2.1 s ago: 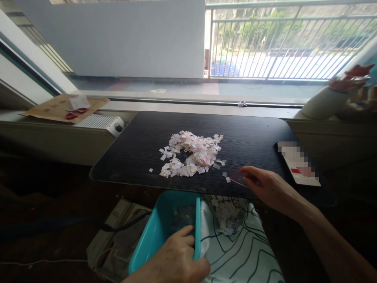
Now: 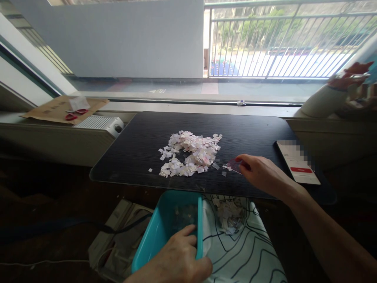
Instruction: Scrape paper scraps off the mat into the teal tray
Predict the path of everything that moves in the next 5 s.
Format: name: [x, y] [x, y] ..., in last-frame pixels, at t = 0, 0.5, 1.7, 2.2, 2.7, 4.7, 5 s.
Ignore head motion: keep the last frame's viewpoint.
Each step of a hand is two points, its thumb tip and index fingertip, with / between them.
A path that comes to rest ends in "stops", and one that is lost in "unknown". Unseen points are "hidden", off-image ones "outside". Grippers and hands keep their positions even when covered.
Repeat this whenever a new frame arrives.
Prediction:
teal plastic tray: [171, 230] [172, 230] [172, 230] [172, 230] [172, 230] [192, 229] [198, 227]
translucent purple protractor: [235, 166] [235, 166] [239, 168] [240, 168] [240, 170] [226, 175] [227, 181]
left hand: [205, 277]/outside [208, 281]/[200, 282] [209, 282]/outside outside outside outside outside
right hand: [241, 164]/[234, 163] [243, 166]/[236, 164] [247, 168]/[241, 165] [247, 169]/[240, 165] [246, 169]/[240, 165] [231, 177]/[224, 173] [234, 179]/[226, 175]

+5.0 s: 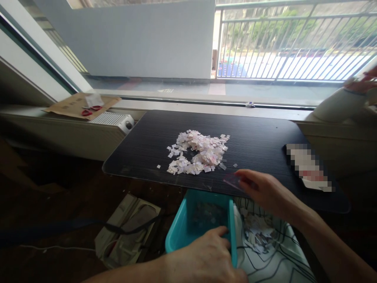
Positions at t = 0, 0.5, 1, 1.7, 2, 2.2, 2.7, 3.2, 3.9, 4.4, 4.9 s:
teal plastic tray: [204, 224] [203, 224] [204, 223] [203, 223] [202, 224] [200, 224] [187, 224] stops
translucent purple protractor: [234, 181] [234, 164] [219, 180] [229, 199] [235, 199] [255, 180] [263, 174] [256, 175] [268, 169] stops
left hand: [229, 282]/outside [231, 281]/outside outside outside outside/[227, 282] outside [215, 271]/[212, 278] [218, 273]/[213, 277] [219, 276]/[212, 278] outside/[212, 276] [218, 281]/[215, 281]
right hand: [242, 180]/[233, 176] [238, 166]/[231, 162] [228, 178]/[219, 175] [239, 194]/[230, 191] [245, 197]/[236, 193] [261, 181]/[255, 174] [267, 175]/[260, 169] [259, 175]/[252, 169] [271, 165]/[270, 158] [241, 175]/[240, 181] [264, 173]/[258, 173]

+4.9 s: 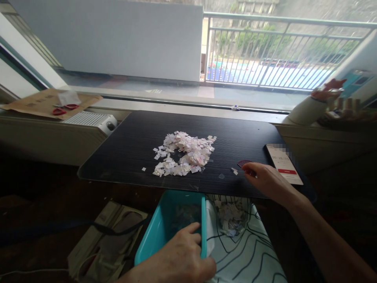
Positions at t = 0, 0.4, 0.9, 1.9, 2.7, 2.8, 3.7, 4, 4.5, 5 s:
teal plastic tray: [175, 226] [190, 227] [197, 226] [173, 227] [171, 226] [173, 225] [174, 225] [176, 224] [177, 224] [179, 224]
translucent purple protractor: [246, 165] [251, 166] [236, 175] [246, 193] [242, 189] [245, 189] [192, 158] [202, 170] [202, 168] [194, 188]
left hand: [205, 281]/[202, 281] outside outside outside/[199, 278] [198, 282]/[194, 274] outside/[196, 273] [202, 278]/[202, 266] [204, 280]/[200, 272] [205, 273]/[201, 272] [209, 282]/[202, 277]
right hand: [248, 172]/[243, 171] [251, 171]/[255, 168] [238, 177]/[235, 180] [250, 190]/[244, 190] [250, 188]/[246, 190] [253, 190]/[248, 191] [208, 164]/[206, 166] [218, 174]/[215, 175] [215, 174]/[212, 174] [213, 189]/[209, 190]

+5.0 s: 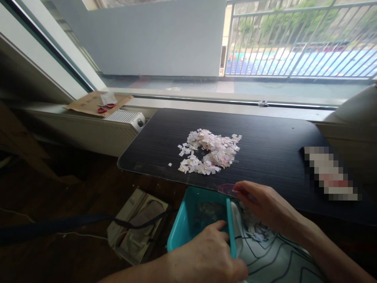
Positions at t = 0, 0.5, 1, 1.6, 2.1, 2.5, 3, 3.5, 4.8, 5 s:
teal plastic tray: [203, 221] [203, 220] [204, 220] [204, 220] [204, 220] [203, 220] [203, 220] [204, 221] [202, 221] [189, 223]
translucent purple protractor: [229, 189] [225, 173] [232, 171] [233, 176] [231, 180] [236, 175] [243, 175] [229, 175] [227, 190] [250, 175]
left hand: outside/[229, 279] [235, 282]/[230, 279] [232, 277]/[229, 273] [233, 280]/[230, 277] [233, 282]/[229, 276] outside/[230, 276] outside/[228, 277] outside/[228, 278] outside/[225, 277] outside
right hand: [240, 191]/[234, 191] [233, 176]/[229, 176] [239, 174]/[234, 174] [242, 180]/[238, 180] [238, 182]/[234, 183] [244, 178]/[240, 180] [252, 178]/[249, 180] [236, 176]/[232, 178] [238, 190]/[234, 192] [258, 179]/[254, 177]

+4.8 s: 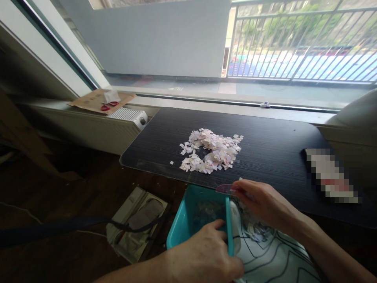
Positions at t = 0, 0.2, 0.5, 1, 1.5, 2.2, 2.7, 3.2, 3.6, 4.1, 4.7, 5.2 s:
teal plastic tray: [201, 219] [189, 221] [183, 222] [188, 220] [192, 219] [193, 218] stops
translucent purple protractor: [227, 189] [250, 175] [257, 197] [258, 195] [245, 171] [237, 167] [234, 166] [251, 169] [254, 165] stops
left hand: outside/[224, 275] [217, 282]/[212, 280] [211, 281]/[207, 271] outside/[212, 271] [220, 277]/[216, 271] [219, 272]/[218, 271] [219, 271]/[217, 267] [223, 273]/[220, 270] stops
right hand: [238, 189]/[234, 191] [258, 179]/[254, 177] [267, 200]/[265, 204] [269, 197]/[266, 200] [256, 175]/[251, 176] [247, 169]/[242, 171] [241, 167]/[236, 169] [261, 171]/[257, 175] [263, 168]/[260, 170] [263, 169]/[262, 171] [264, 168]/[261, 170] [262, 157]/[258, 153]

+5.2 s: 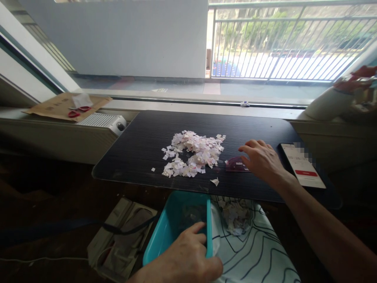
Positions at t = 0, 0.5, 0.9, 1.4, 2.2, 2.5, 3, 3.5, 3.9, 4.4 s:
teal plastic tray: [181, 227] [181, 227] [182, 227] [181, 228] [181, 229] [181, 228] [182, 227] [185, 230] [189, 231] [186, 228]
translucent purple protractor: [236, 164] [242, 165] [261, 171] [261, 171] [261, 171] [261, 171] [261, 171] [267, 177] [238, 193] [248, 199]
left hand: [213, 280]/[208, 280] [213, 281]/[206, 279] [212, 281]/[207, 282] [211, 282]/[207, 282] [214, 282]/outside [216, 280]/[208, 280] [216, 279]/[210, 280] outside outside outside
right hand: [244, 156]/[241, 152] [244, 166]/[241, 163] [247, 159]/[246, 159] [250, 158]/[244, 157] [248, 155]/[242, 154] [245, 158]/[242, 157] [263, 168]/[259, 158] [265, 178]/[266, 170] [239, 181]/[236, 181] [253, 188]/[247, 188]

